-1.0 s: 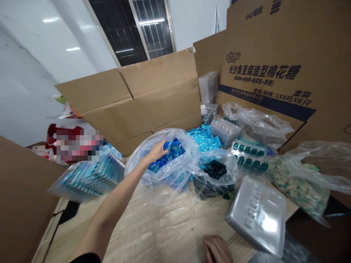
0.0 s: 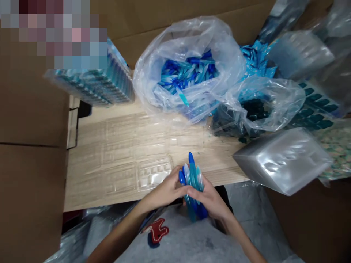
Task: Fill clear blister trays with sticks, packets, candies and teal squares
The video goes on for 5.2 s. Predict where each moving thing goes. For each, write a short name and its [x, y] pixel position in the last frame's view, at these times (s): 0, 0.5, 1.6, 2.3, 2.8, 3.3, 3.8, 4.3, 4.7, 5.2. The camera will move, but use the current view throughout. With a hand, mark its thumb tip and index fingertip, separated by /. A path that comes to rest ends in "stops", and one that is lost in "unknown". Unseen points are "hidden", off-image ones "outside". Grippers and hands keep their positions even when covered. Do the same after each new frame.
bunch of blue-teal sticks: [192, 188] [188, 184] [171, 159] [185, 166] [183, 166] [170, 172] [175, 170] [182, 168] [186, 163] [202, 161]
blue-teal stick: hidden [171, 180] [144, 114] stops
blue-teal stick: hidden hidden hidden [142, 134] [150, 135] stops
blue-teal stick: hidden hidden hidden hidden hidden hidden hidden [176, 173] [180, 174] [146, 161]
blue-teal stick: hidden hidden hidden hidden hidden hidden hidden hidden [168, 159] [187, 158]
left hand: [192, 185]/[193, 177] [170, 181]/[170, 175] [139, 118]/[144, 121] [136, 136]/[137, 134] [142, 138]/[145, 136] [166, 172]/[170, 161] [166, 183]/[165, 173] [164, 180]/[168, 174] [175, 188]/[178, 176] [139, 171]/[148, 170]
right hand: [188, 187]/[184, 169] [180, 184]/[181, 168] [159, 160]/[166, 157] [172, 166]/[178, 168] [171, 167]/[176, 167] [162, 171]/[163, 170] [163, 167]/[167, 161] [174, 162]/[181, 157] [174, 161]/[180, 158] [195, 158]/[197, 156]

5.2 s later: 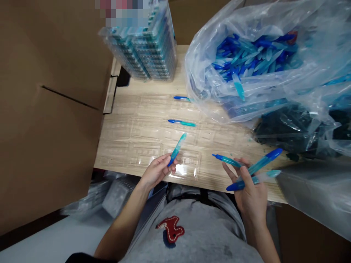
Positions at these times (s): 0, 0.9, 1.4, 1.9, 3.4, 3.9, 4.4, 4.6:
bunch of blue-teal sticks: [251, 171] [244, 175] [250, 178] [262, 177] hidden hidden hidden hidden
blue-teal stick: [177, 149] [185, 151] stops
blue-teal stick: [227, 160] [214, 169] [226, 87] [172, 70] [184, 81] stops
blue-teal stick: hidden hidden hidden hidden [172, 132] [158, 97] stops
blue-teal stick: hidden hidden hidden hidden [215, 174] [208, 167] [190, 145] [155, 118]
left hand: [173, 158]/[179, 158] [206, 171]/[212, 163] [219, 99]/[225, 93] [175, 76]/[173, 71] [156, 133]/[163, 129] [151, 97]/[156, 94] [174, 143]/[182, 137] [147, 121]/[153, 116]
right hand: [242, 164]/[243, 162] [229, 170]/[229, 165] [247, 171]/[236, 164] [258, 171]/[246, 164] [209, 157]/[204, 155] [210, 156]/[206, 152] [204, 156]/[206, 149] [217, 160]/[218, 151]

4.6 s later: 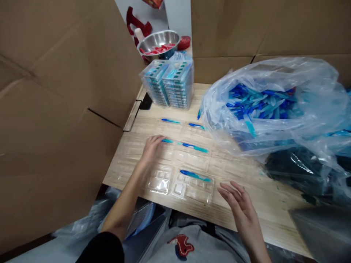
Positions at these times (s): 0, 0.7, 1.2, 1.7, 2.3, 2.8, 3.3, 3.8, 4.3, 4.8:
blue-teal stick: [170, 142] [161, 143] stops
bunch of blue-teal sticks: hidden hidden hidden hidden [263, 84] [239, 212] [224, 218] [204, 229] [203, 221] [205, 228]
blue-teal stick: hidden hidden hidden hidden hidden hidden hidden [173, 187] [157, 168] [155, 166]
left hand: [163, 144]/[168, 140] [178, 133]/[184, 127] [251, 112]/[245, 110] unknown
right hand: [231, 194]/[231, 184] [247, 209]/[244, 201] [248, 212]/[245, 202] [247, 212]/[242, 202] [275, 204]/[270, 194] [250, 213]/[224, 188] [212, 234]/[209, 199] [201, 247]/[190, 220] [197, 228]/[192, 225] [196, 224]/[190, 204]

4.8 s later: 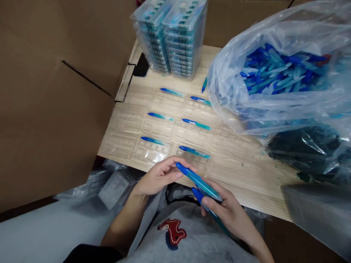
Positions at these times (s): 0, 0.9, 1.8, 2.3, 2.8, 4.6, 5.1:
bunch of blue-teal sticks: [207, 199] [224, 189] hidden hidden hidden hidden hidden
blue-teal stick: [197, 181] [137, 85] [140, 91] stops
blue-teal stick: hidden hidden [206, 170] [124, 113] [127, 111] [144, 114] [144, 114]
blue-teal stick: hidden hidden [223, 176] [225, 172] [213, 177] hidden hidden
left hand: [183, 173]/[188, 166] [141, 79]/[137, 82] [201, 170]/[202, 165] [119, 112]/[113, 106] [126, 110]/[117, 105] [187, 96]/[190, 86] unknown
right hand: [199, 196]/[192, 177] [220, 178]/[212, 172] [212, 176]/[211, 176] [215, 174]/[214, 171] [212, 178]/[205, 172] [245, 193]/[235, 184] unknown

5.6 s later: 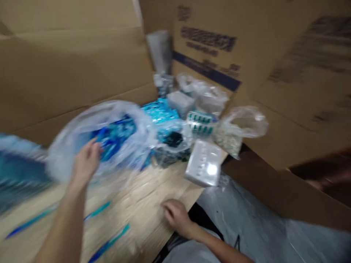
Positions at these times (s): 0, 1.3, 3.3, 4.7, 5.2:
bunch of blue patterned packets: hidden hidden hidden [159, 118] [153, 104]
left hand: [103, 143]/[105, 142] [134, 211]/[136, 200] [156, 115]/[153, 115] [161, 115]/[160, 115] [158, 106]/[152, 104]
right hand: [163, 209]/[159, 212] [138, 178]/[131, 180] unknown

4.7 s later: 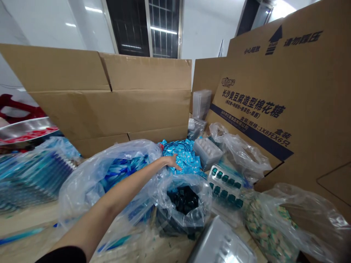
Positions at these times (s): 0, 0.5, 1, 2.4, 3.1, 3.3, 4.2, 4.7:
bunch of blue patterned packets: [178, 162] [176, 149] [162, 138] outside outside outside outside outside
left hand: [182, 160]/[180, 159] [180, 153]/[176, 149] [159, 144]/[157, 142] outside outside outside outside outside

